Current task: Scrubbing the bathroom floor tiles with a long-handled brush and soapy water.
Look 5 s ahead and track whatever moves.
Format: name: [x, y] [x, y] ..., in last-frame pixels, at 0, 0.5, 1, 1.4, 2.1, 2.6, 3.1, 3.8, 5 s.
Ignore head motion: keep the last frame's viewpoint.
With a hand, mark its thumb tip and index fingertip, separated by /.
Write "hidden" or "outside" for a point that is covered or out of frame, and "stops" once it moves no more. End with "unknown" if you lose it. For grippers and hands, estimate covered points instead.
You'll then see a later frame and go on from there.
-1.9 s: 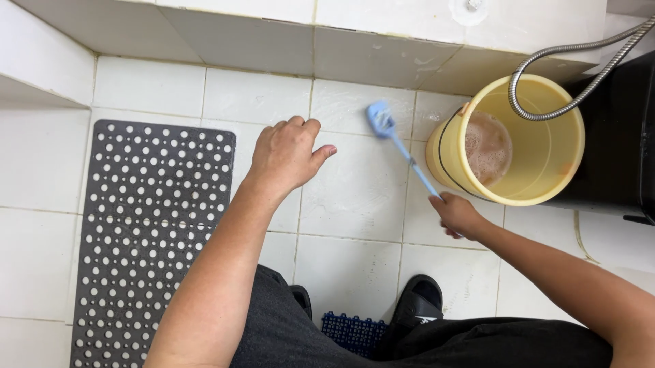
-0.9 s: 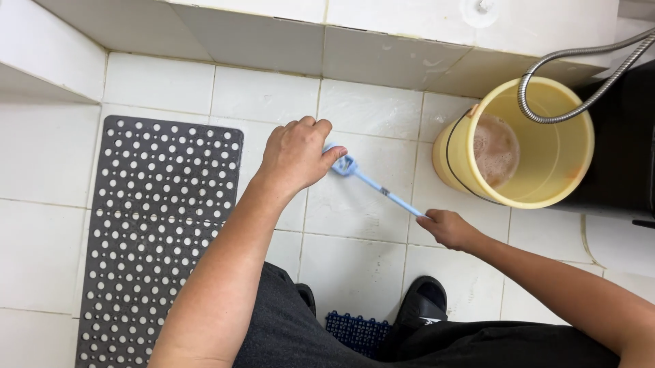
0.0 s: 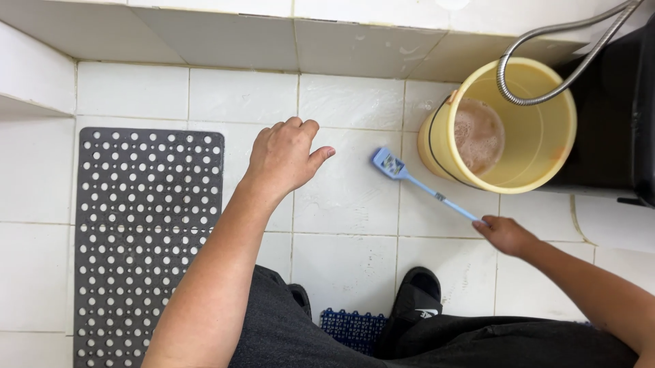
light blue long-handled scrub brush: [433, 193] [447, 199] [412, 175] [410, 157] [366, 191] [400, 192] [445, 192] [359, 191] [377, 182]
right hand: [471, 223]/[480, 236] [480, 227]/[491, 239] [444, 211]/[452, 226] [436, 192]/[446, 206] [410, 205]/[426, 213] [442, 206]/[458, 212] [480, 206]/[499, 213] [403, 213]/[417, 227] [389, 220]/[386, 241]

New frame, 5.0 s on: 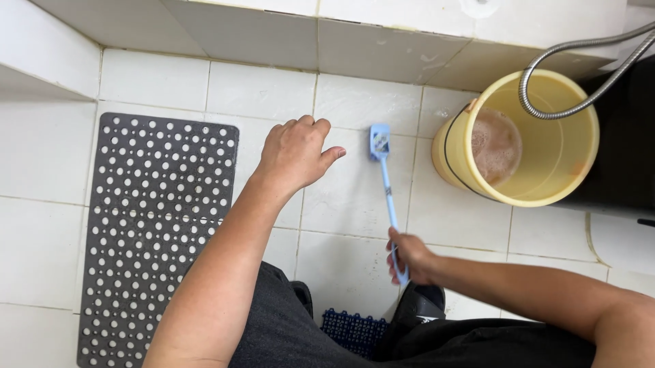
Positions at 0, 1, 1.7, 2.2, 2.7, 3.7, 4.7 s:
light blue long-handled scrub brush: [388, 187] [421, 154] [348, 177] [351, 170] [362, 145] [326, 168] [345, 137]
left hand: [341, 155]/[318, 140] [335, 148]/[313, 133] [329, 146]/[306, 133] [330, 147]/[308, 135] [333, 148]/[311, 134] [333, 150]/[312, 138] [357, 176]/[336, 157]
right hand: [397, 226]/[393, 247] [419, 199]/[415, 215] [385, 200]/[397, 207] [384, 199]/[398, 208] [391, 180]/[402, 190] [366, 185]/[378, 191] [376, 162]/[389, 175]

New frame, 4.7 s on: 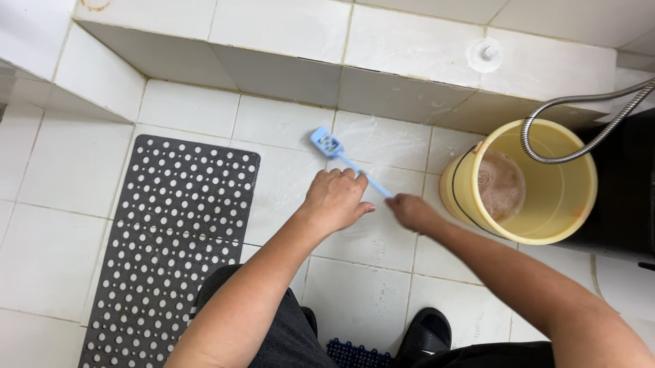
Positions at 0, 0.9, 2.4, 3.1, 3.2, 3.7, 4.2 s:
light blue long-handled scrub brush: [360, 173] [357, 175] [359, 168] [326, 171] [341, 158] [347, 163] [377, 213]
right hand: [389, 199]/[399, 211] [390, 199]/[401, 211] [390, 196]/[400, 205] [367, 201]/[370, 194] [372, 192]/[377, 188] [379, 190]/[391, 193] [415, 231]/[428, 240]

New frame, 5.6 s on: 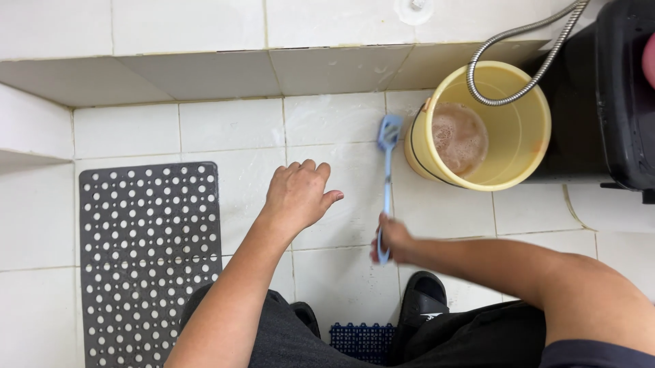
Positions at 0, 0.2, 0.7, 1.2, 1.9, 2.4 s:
light blue long-handled scrub brush: [388, 178] [389, 166] [374, 211] [376, 210] [424, 218] [445, 235]
right hand: [383, 214]/[377, 232] [379, 202]/[371, 221] [367, 244]/[361, 264] [375, 246]/[372, 266] [471, 241]/[481, 255] [487, 255]/[504, 267]

